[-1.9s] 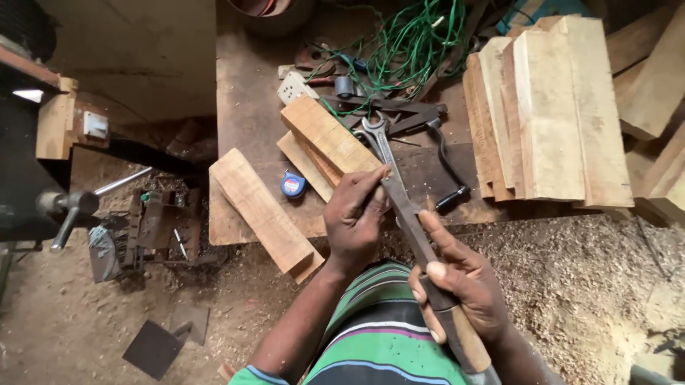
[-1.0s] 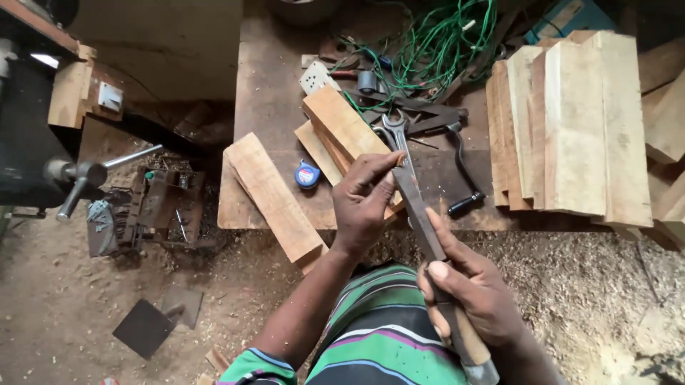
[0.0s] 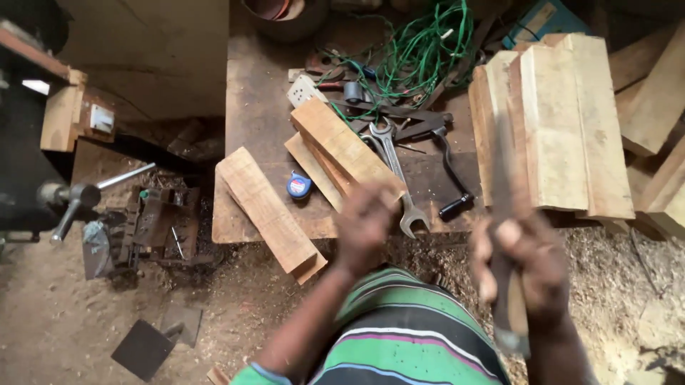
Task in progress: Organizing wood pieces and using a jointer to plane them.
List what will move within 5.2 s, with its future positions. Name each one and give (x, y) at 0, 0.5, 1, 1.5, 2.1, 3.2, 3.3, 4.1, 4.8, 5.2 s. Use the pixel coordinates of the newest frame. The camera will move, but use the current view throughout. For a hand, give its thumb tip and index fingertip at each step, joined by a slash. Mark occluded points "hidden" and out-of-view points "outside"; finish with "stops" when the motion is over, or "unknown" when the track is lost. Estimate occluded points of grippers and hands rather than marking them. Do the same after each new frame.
chisel with wooden handle: (505, 235) (443, 272) (434, 283) (441, 285) (447, 274) (438, 290) (450, 285) (487, 266) (467, 256) (450, 281)
small orange pencil: (388, 169) (387, 172) (386, 175) (381, 174) hidden (383, 184) hidden hidden hidden (387, 175)
left hand: (392, 204)/(402, 192) (386, 199)/(396, 188) (386, 190)/(388, 169) (377, 187)/(381, 169) (393, 208)/(397, 202) (387, 196)/(389, 179) (393, 209)/(399, 196) (389, 202)/(398, 192) (395, 212)/(399, 206) (386, 190)/(388, 169)
right hand: (479, 250)/(466, 202) (450, 259)/(437, 232) (430, 280)/(416, 226) (435, 283)/(420, 227) (457, 257)/(444, 207) (434, 286)/(418, 231) (445, 278)/(432, 233) (482, 263)/(470, 211) (463, 264)/(446, 215) (447, 281)/(430, 223)

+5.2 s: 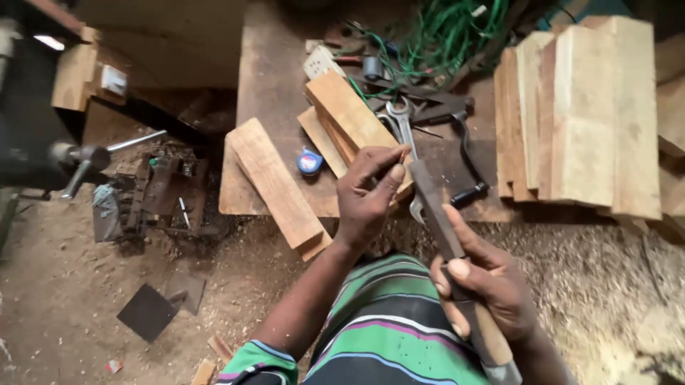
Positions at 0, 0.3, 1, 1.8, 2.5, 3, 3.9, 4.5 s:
chisel with wooden handle: (459, 269) (472, 254) (511, 242) (490, 254) (515, 228) (452, 278) (461, 271) (459, 281)
small orange pencil: (402, 156) hidden hidden (392, 161) (458, 228) (412, 165) (419, 168) (423, 171)
left hand: (400, 172)/(404, 150) (414, 195)/(422, 177) (418, 196)/(422, 185) (400, 179)/(406, 166) (429, 216)/(441, 201) (403, 176)/(412, 158) (409, 197)/(420, 188) (416, 179)/(423, 162)
right hand: (456, 269)/(443, 210) (465, 261)/(455, 203) (505, 237)/(492, 193) (496, 250)/(488, 194) (480, 258)/(475, 205) (452, 272)/(436, 216) (474, 259)/(460, 234) (459, 271)/(443, 219)

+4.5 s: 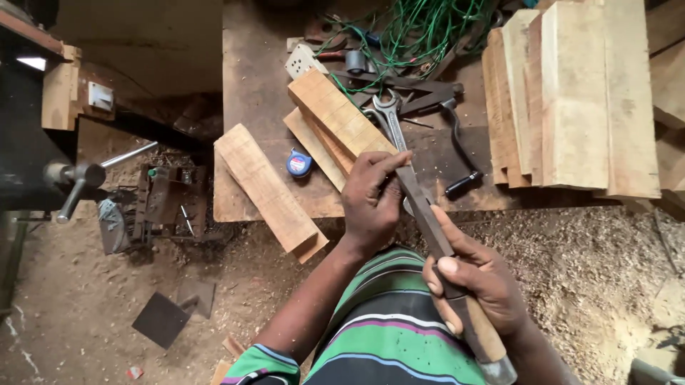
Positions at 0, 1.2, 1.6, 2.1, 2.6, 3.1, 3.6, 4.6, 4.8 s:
chisel with wooden handle: (449, 273) (451, 279) (446, 265) (458, 273) (486, 253) (486, 235) (458, 258) (455, 278) (457, 260)
small orange pencil: (406, 163) (404, 168) (399, 165) (393, 162) (398, 174) (426, 199) (418, 192) (402, 178) (402, 178)
left hand: (399, 172)/(405, 153) (401, 179)/(405, 164) (401, 180)/(402, 165) (389, 174)/(395, 162) (403, 187)/(408, 181) (419, 198)/(422, 189) (410, 186)/(411, 177) (406, 183)/(401, 175) (409, 199)/(413, 189)
right hand: (448, 263)/(431, 210) (452, 273)/(435, 217) (442, 265)/(432, 204) (453, 269)/(436, 211) (484, 250)/(468, 207) (482, 236)/(471, 191) (460, 244)/(450, 200) (453, 269)/(434, 220) (459, 253)/(449, 204)

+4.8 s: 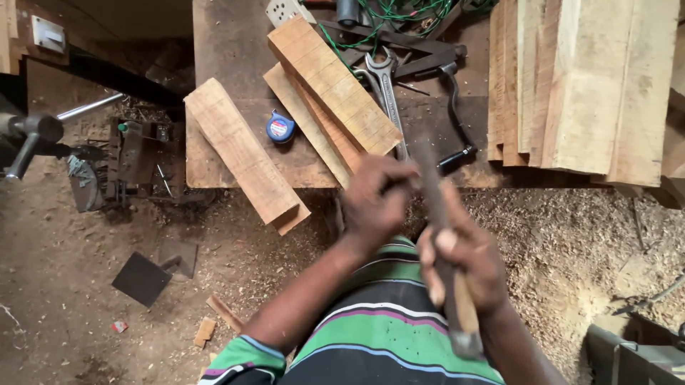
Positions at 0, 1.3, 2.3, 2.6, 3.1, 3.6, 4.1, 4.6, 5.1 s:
chisel with wooden handle: (445, 246) (453, 263) (442, 267) (512, 191) (400, 97) outside outside stops
small orange pencil: (392, 154) (388, 159) (392, 156) hidden hidden hidden hidden (195, 178) hidden
blue tape measure: (279, 128) (279, 128) (279, 128) (279, 128) (279, 128) (279, 128) (279, 128) (330, 179) (386, 236)
left hand: (399, 177)/(404, 167) (381, 169)/(394, 154) (391, 171)/(394, 158) (358, 176)/(362, 170) (258, 202)/(262, 207) (192, 232)/(197, 224) (189, 224)/(196, 219) (204, 168)/(208, 164) (278, 54)/(274, 52)
right hand: (448, 239)/(441, 185) (449, 262)/(437, 201) (441, 258)/(429, 201) (513, 183)/(527, 131) (383, 117)/(406, 71) (296, 3)/outside outside (285, 143)/(262, 121) (369, 211)/(367, 205)

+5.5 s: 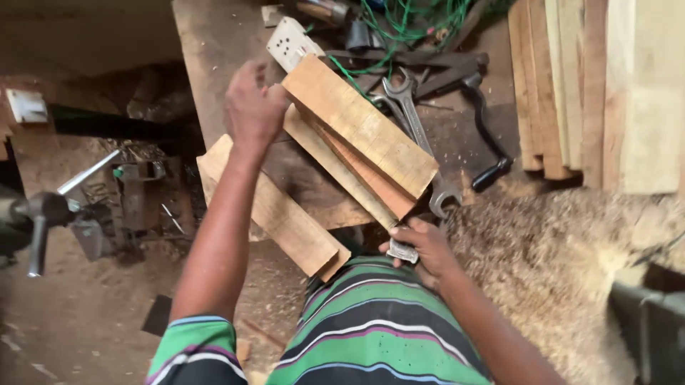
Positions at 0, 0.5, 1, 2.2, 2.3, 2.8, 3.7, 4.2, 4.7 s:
blue tape measure: (402, 250) (417, 245) (400, 179) (264, 240) (264, 240) (257, 239) (267, 249) (328, 259) (463, 296)
yellowish wood block: (360, 126) (331, 127) (270, 182) stops
metal try square: (307, 99) (307, 99) (307, 99) (307, 99) (307, 99) (310, 99) (446, 178) (496, 196) (515, 154)
left hand: (282, 86)/(277, 71) (378, 151)/(373, 137) (376, 200)/(355, 162) (280, 224)/(268, 233) (280, 224)/(268, 230) (280, 225)/(267, 229) (280, 233)/(267, 230) (344, 246)/(334, 225) (486, 279)/(474, 264)
right hand: (394, 229)/(398, 227) (399, 249)/(395, 232) (392, 170)/(390, 146) (310, 153)/(313, 134) (309, 123)/(314, 110) (303, 111)/(311, 98) (521, 203)/(486, 168) (521, 217)/(500, 203) (513, 202)/(505, 187)

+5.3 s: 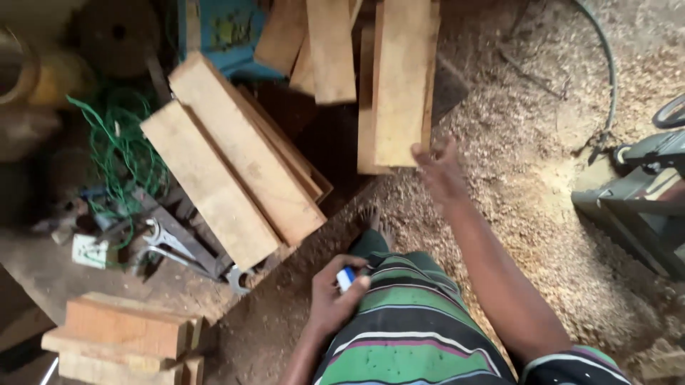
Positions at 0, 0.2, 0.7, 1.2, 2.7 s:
blue tape measure: (346, 279) (365, 243) (387, 183) (484, 187) hidden
small stack of pale planks: (406, 80) (406, 83) (415, 93) (498, 98) outside
left hand: (363, 279)/(361, 266) (386, 246)/(379, 234) (408, 185)/(396, 180) (509, 185)/(498, 180) outside
right hand: (410, 149)/(445, 131) (404, 148)/(439, 128) (441, 152)/(452, 130) (583, 151)/(534, 128) outside

